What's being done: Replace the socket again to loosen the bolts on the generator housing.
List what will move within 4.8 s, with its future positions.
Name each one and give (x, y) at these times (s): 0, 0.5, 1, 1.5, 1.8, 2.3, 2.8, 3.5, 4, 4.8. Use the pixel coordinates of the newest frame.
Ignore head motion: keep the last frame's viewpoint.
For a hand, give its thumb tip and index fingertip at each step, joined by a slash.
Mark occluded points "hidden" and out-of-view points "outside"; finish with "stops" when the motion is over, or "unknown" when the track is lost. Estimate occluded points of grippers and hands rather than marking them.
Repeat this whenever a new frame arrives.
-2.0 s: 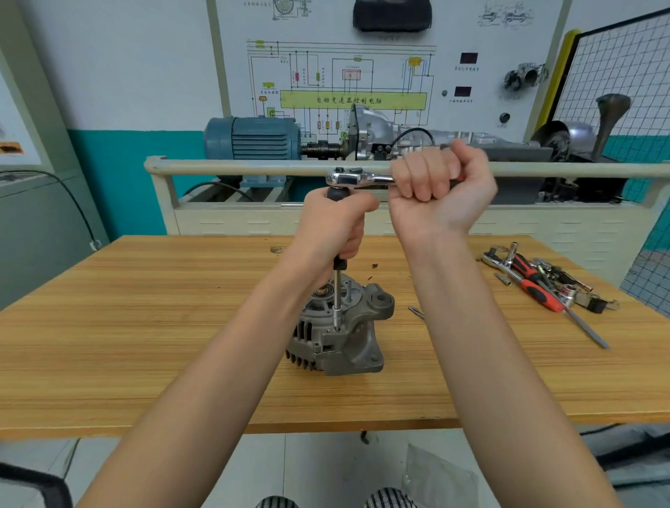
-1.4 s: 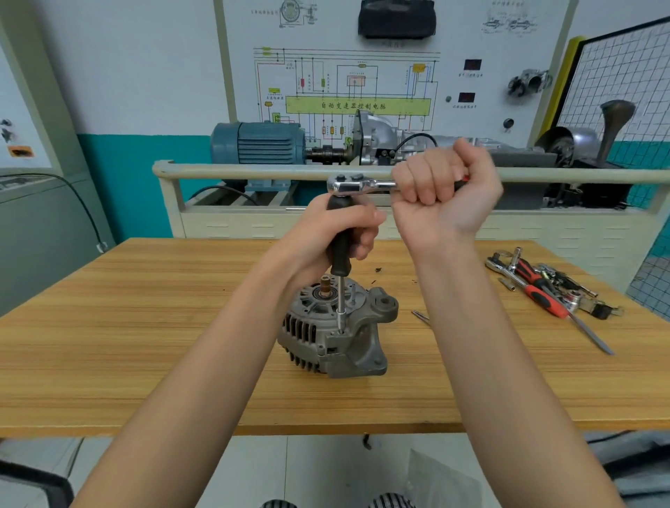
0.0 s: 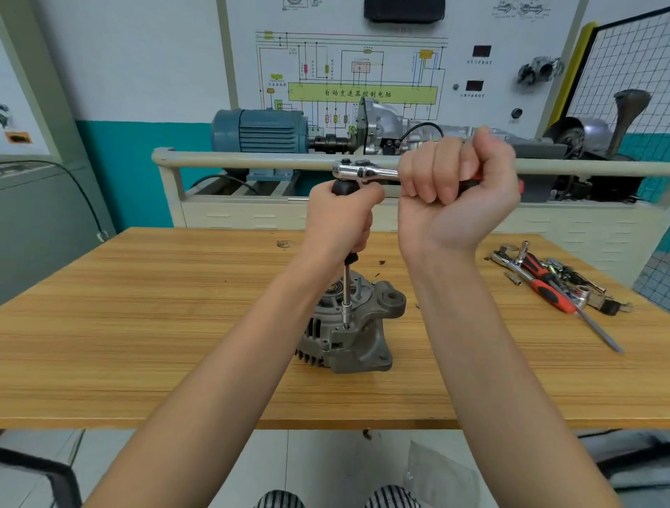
ratchet wrench with red and black handle: (398, 176) (397, 175) (395, 177) (398, 171) (403, 173) (398, 174) (399, 184) (405, 172) (410, 177) (419, 178)
left hand: (376, 202)/(355, 206) (397, 222)/(373, 225) (377, 207)/(357, 211) (406, 217)/(378, 228) (381, 208)/(359, 214) (393, 211)/(375, 214) (370, 204)/(357, 209) (385, 205)/(362, 208) (400, 214)/(371, 219) (400, 216)/(375, 222)
right hand: (454, 130)/(466, 174) (458, 134)/(473, 174) (451, 129)/(468, 169) (442, 137)/(461, 171) (460, 134)/(472, 176) (456, 126)/(473, 168) (441, 139)/(458, 172) (455, 137)/(475, 171) (471, 129)/(482, 184) (478, 132)/(495, 183)

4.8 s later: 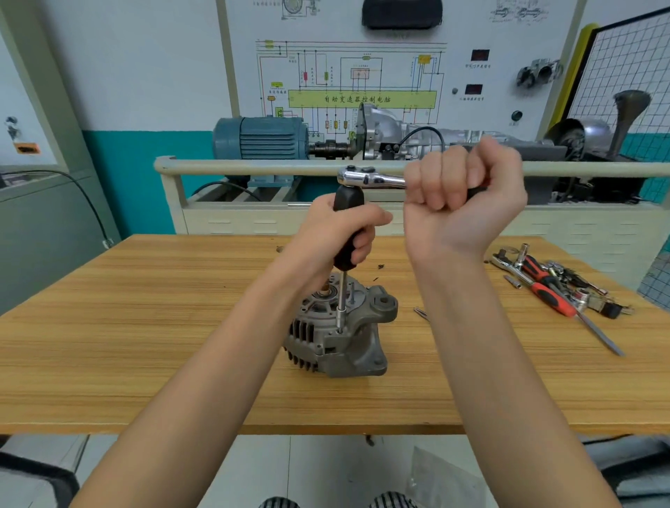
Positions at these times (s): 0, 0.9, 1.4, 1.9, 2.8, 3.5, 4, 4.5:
ratchet wrench with red and black handle: (403, 183) (385, 176) (374, 185) (381, 174) (379, 174) (388, 178) stops
left hand: (388, 221)/(363, 227) (375, 216)/(363, 225) (361, 213)/(342, 217) (385, 211)/(347, 226) (383, 206)/(342, 228) (379, 204)/(358, 216) (366, 205)/(344, 207) (381, 219)/(367, 232)
right hand: (460, 137)/(475, 188) (434, 131)/(454, 167) (418, 135)/(434, 186) (426, 136)/(444, 168) (419, 141)/(436, 172) (444, 130)/(459, 173) (438, 130)/(447, 177) (439, 139)/(453, 173)

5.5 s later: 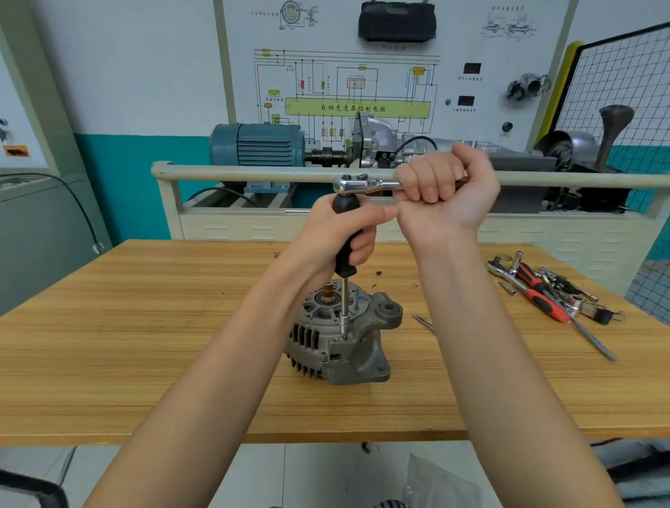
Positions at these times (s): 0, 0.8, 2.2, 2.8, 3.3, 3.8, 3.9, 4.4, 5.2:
ratchet wrench with red and black handle: (396, 185) (403, 187) (397, 188) (394, 183) (397, 197) (395, 185) (396, 183) (402, 211) (394, 189)
left hand: (391, 212)/(361, 227) (390, 216)/(372, 223) (372, 212)/(355, 221) (400, 224)/(366, 234) (372, 218)/(360, 223) (397, 226)/(374, 234) (402, 222)/(365, 235) (380, 210)/(366, 216) (372, 215)/(353, 223)
right hand: (448, 149)/(462, 180) (456, 145)/(468, 188) (447, 141)/(457, 188) (436, 150)/(452, 182) (441, 159)/(455, 195) (448, 150)/(463, 183) (441, 153)/(455, 181) (412, 170)/(421, 195) (447, 145)/(457, 192)

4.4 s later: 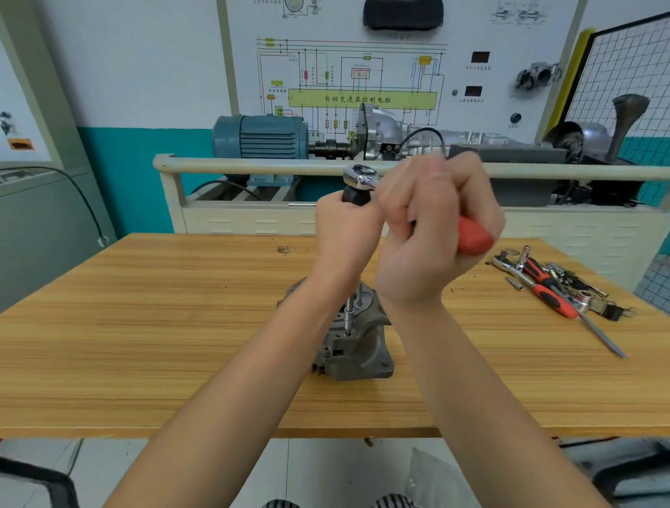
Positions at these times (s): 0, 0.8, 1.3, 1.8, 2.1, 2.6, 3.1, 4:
ratchet wrench with red and black handle: (408, 203) (400, 180) (405, 179) (392, 182) (396, 190) (397, 177) (406, 203) (409, 205)
left hand: (384, 203)/(370, 209) (376, 208)/(357, 217) (391, 212)/(372, 221) (375, 210)/(357, 216) (381, 213)/(359, 224) (384, 199)/(351, 216) (374, 207)/(360, 217) (394, 215)/(382, 225)
right hand: (419, 160)/(429, 186) (456, 134)/(466, 184) (463, 131)/(475, 181) (442, 134)/(457, 179) (432, 147)/(446, 199) (452, 137)/(467, 177) (419, 162)/(425, 211) (420, 161)/(429, 187)

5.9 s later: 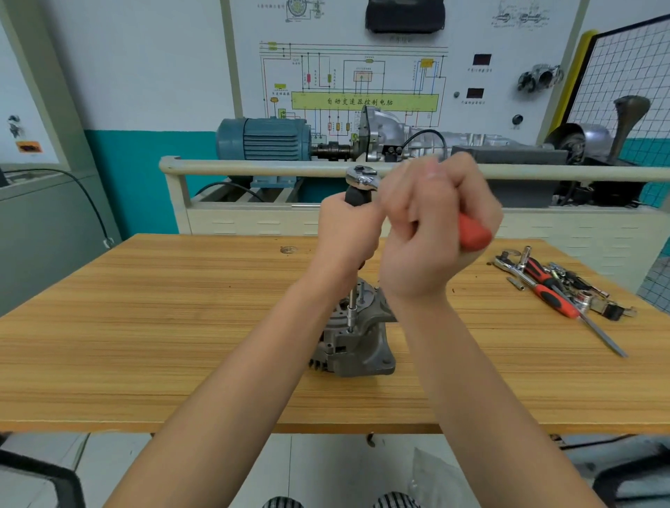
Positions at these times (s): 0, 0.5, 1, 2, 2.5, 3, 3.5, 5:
ratchet wrench with red and black handle: (408, 202) (406, 180) (409, 203) (404, 194) (408, 180) (405, 193) (409, 180) hidden
left hand: (389, 207)/(381, 221) (398, 203)/(363, 228) (388, 214)/(383, 221) (379, 208)/(367, 214) stops
right hand: (412, 162)/(416, 212) (462, 145)/(474, 182) (407, 169)/(422, 216) (432, 155)/(450, 210) (464, 146)/(478, 182) (431, 160)/(446, 209) (466, 145)/(479, 182) unknown

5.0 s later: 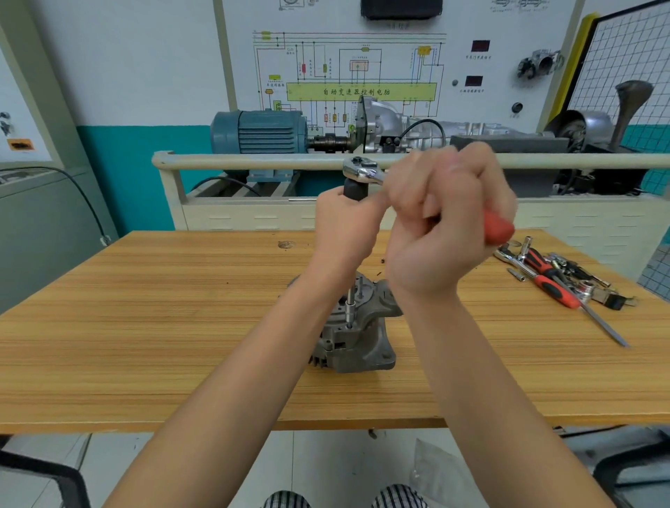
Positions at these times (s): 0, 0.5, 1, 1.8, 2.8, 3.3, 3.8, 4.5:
ratchet wrench with red and black handle: hidden (405, 170) (406, 197) (406, 184) (409, 187) (398, 169) (400, 180) (395, 195)
left hand: (380, 204)/(363, 211) (401, 201)/(363, 215) (381, 190)/(368, 202) (374, 202)/(366, 188) (379, 203)/(371, 211) (384, 198)/(356, 208) (383, 206)/(365, 211) (372, 194)/(382, 193)

